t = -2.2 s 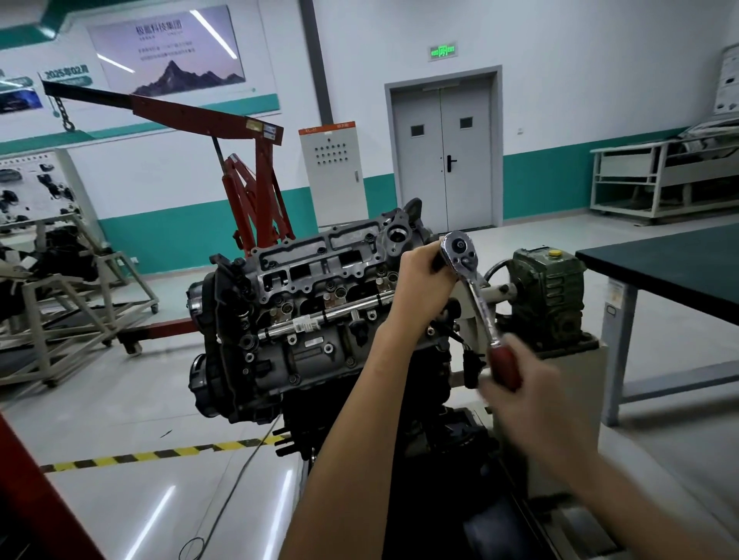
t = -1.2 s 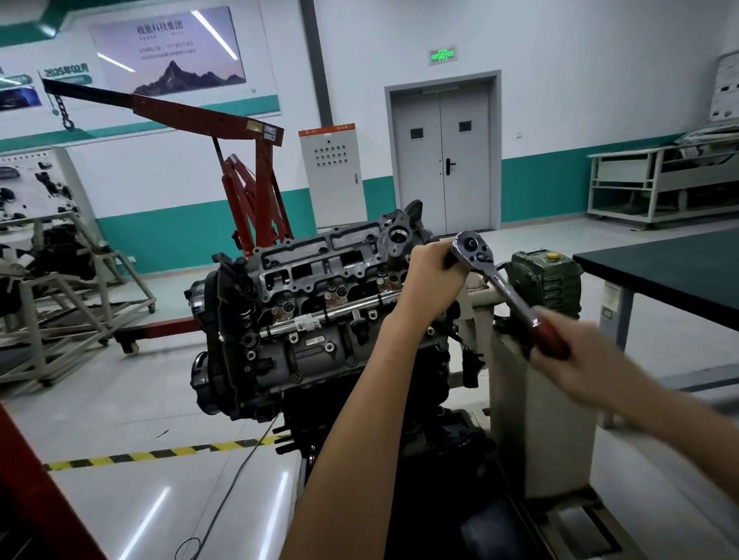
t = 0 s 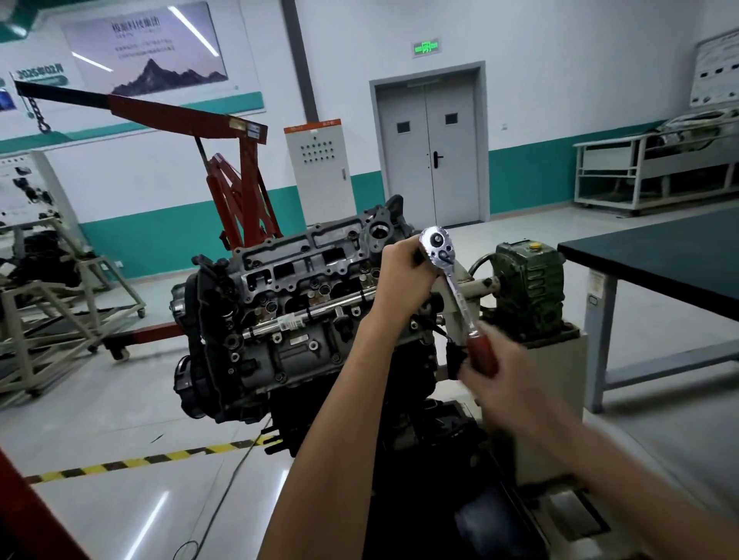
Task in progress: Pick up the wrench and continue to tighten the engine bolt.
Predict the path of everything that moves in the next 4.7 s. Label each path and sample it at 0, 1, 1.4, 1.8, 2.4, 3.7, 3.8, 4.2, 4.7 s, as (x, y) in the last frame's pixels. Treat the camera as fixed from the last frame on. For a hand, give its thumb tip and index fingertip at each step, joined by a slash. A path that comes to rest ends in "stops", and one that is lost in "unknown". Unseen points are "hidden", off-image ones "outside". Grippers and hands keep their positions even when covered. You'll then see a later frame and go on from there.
ratchet wrench with red handle: (460, 300) (465, 301) (494, 273) (440, 307) (438, 306) (438, 306) (432, 306) (479, 292) (495, 277)
right hand: (456, 369)/(452, 346) (463, 362)/(472, 349) (530, 326)/(515, 297) (413, 373)/(418, 365) (414, 378)/(424, 372) (414, 375)/(422, 373) (402, 375)/(410, 371) (486, 350)/(484, 327) (515, 335)/(511, 318)

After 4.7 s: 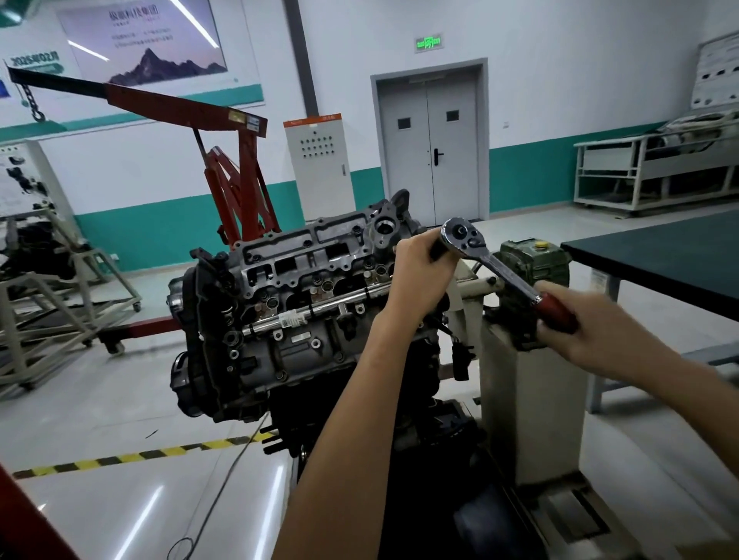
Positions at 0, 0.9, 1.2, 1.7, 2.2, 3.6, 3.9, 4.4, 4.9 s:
ratchet wrench with red handle: (509, 276) (453, 308) (495, 290) (450, 306) (452, 308) (448, 306) (507, 269) (475, 298) (449, 306)
left hand: (451, 249)/(455, 265) (445, 256)/(443, 271) (448, 253)/(445, 267) (439, 255)/(442, 269) (444, 256)/(442, 270) (444, 255)/(443, 271) (446, 252)/(440, 268) (448, 251)/(434, 271) (448, 251)/(442, 267)
right hand: (529, 336)/(527, 319) (429, 379)/(439, 376) (504, 355)/(493, 330) (428, 375)/(432, 358) (426, 377)/(439, 372) (415, 376)/(425, 372) (539, 320)/(535, 309) (477, 373)/(472, 347) (413, 378)/(427, 376)

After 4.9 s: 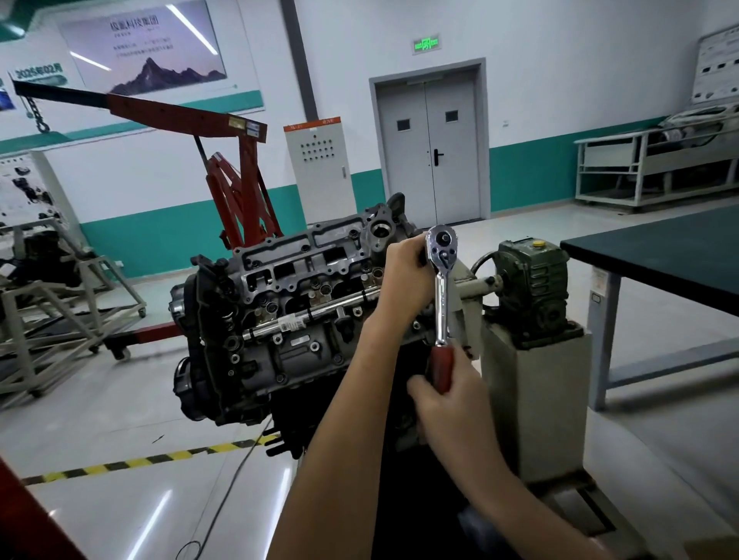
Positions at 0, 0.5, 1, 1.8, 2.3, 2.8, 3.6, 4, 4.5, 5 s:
ratchet wrench with red handle: (442, 307) (477, 294) (498, 273) (462, 302) (496, 277) (494, 287) (492, 282) (463, 303) (437, 308) (477, 297)
right hand: (408, 379)/(420, 376) (484, 358)/(485, 340) (534, 322)/(523, 303) (452, 372)/(457, 359) (523, 327)/(513, 309) (514, 352)/(501, 327) (517, 335)/(506, 314) (453, 375)/(453, 346) (406, 381)/(414, 372) (479, 364)/(479, 343)

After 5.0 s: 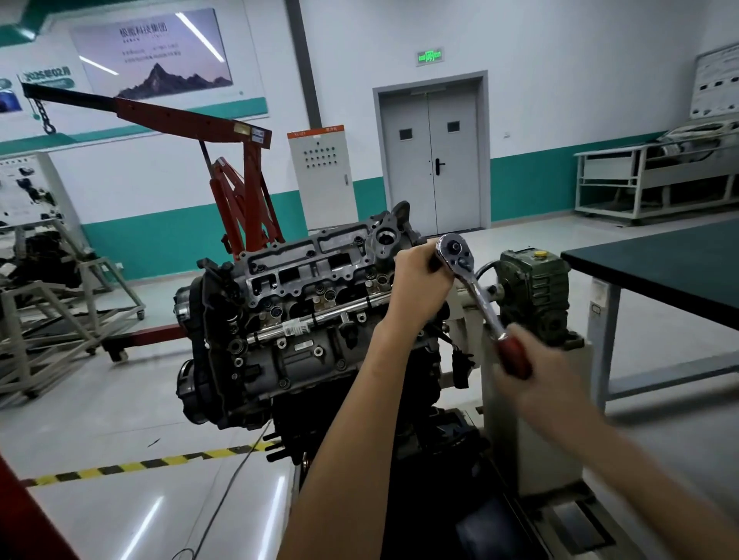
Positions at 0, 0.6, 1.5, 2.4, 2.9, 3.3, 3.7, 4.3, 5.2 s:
ratchet wrench with red handle: (483, 305) (484, 299) (450, 314) (505, 280) (476, 309) (458, 315) (506, 283) (500, 290) (471, 308)
right hand: (483, 371)/(485, 350) (494, 359)/(492, 337) (418, 383)/(425, 371) (541, 330)/(532, 310) (468, 384)/(471, 358) (442, 385)/(451, 379) (535, 340)/(524, 316) (524, 353)/(519, 333) (463, 377)/(471, 366)

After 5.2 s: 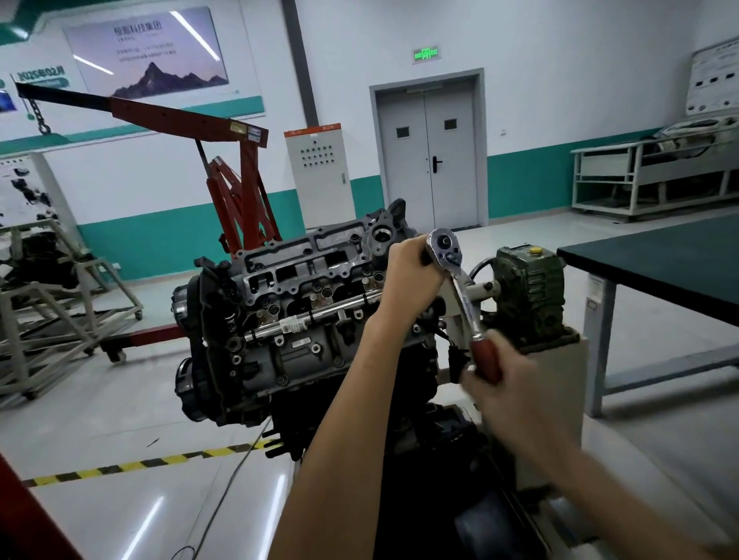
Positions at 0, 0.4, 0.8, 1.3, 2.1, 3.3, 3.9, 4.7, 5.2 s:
ratchet wrench with red handle: (465, 304) (487, 287) (440, 309) (456, 310) (445, 311) (434, 311) (444, 309) (459, 306) (435, 308)
right hand: (458, 371)/(465, 361) (512, 349)/(502, 323) (412, 378)/(419, 366) (431, 379)/(442, 373) (423, 379)/(427, 366) (402, 382)/(410, 375) (412, 380)/(422, 373) (453, 379)/(450, 360) (399, 377)/(407, 369)

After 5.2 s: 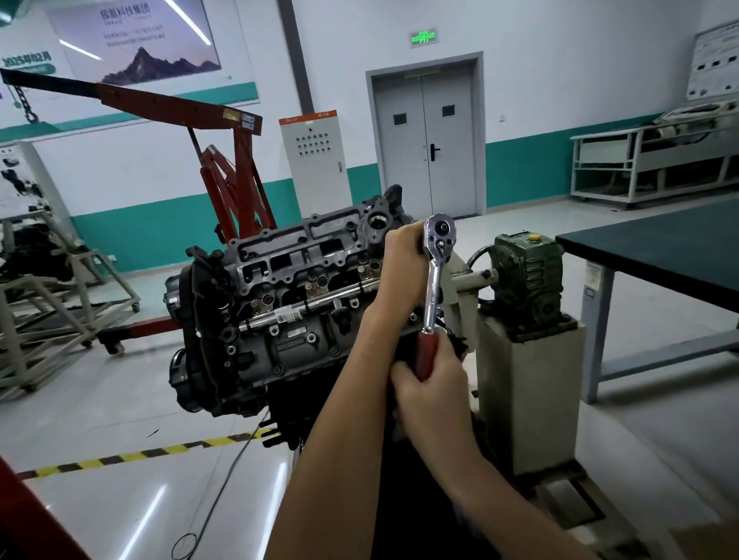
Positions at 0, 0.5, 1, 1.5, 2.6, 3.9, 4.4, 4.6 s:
ratchet wrench with red handle: (432, 296) (463, 291) (493, 268) (480, 285) (438, 298) (441, 298) (439, 298) (457, 294)
right hand: (395, 365)/(403, 357) (461, 360)/(472, 346) (522, 322)/(512, 298) (490, 357)/(482, 334) (407, 368)/(413, 357) (410, 368)/(419, 359) (415, 369)/(426, 364) (452, 364)/(457, 343)

